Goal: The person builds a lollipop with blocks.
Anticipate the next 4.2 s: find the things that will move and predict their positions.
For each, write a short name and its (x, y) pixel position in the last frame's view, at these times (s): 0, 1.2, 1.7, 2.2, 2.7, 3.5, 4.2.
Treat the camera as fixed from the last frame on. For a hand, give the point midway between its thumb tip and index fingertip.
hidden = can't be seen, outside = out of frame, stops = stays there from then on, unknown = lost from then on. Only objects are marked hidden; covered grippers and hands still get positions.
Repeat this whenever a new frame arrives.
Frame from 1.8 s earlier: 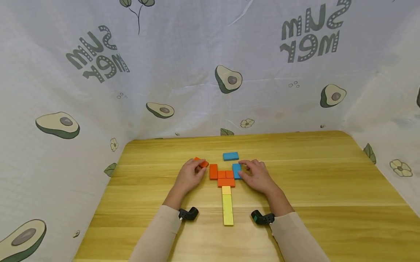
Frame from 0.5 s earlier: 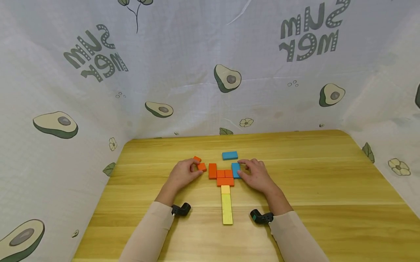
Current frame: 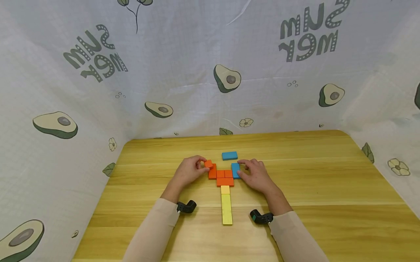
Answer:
small orange square block: (209, 164) (225, 163) (228, 166) stops
left hand: (216, 167) (231, 163) (234, 165) (235, 165) (235, 165) (224, 159) (203, 161)

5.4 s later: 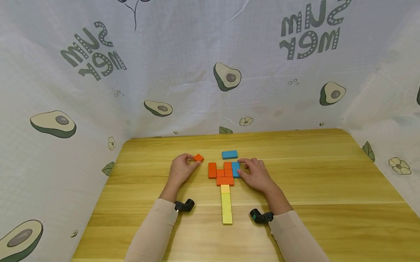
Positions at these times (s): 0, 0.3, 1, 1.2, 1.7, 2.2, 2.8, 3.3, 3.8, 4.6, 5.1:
small orange square block: (199, 158) (209, 158) (219, 162) (220, 163) stops
left hand: (205, 161) (215, 161) (225, 165) (226, 165) (228, 162) (228, 164) (224, 162) (220, 169) (220, 169) (229, 153) (232, 154)

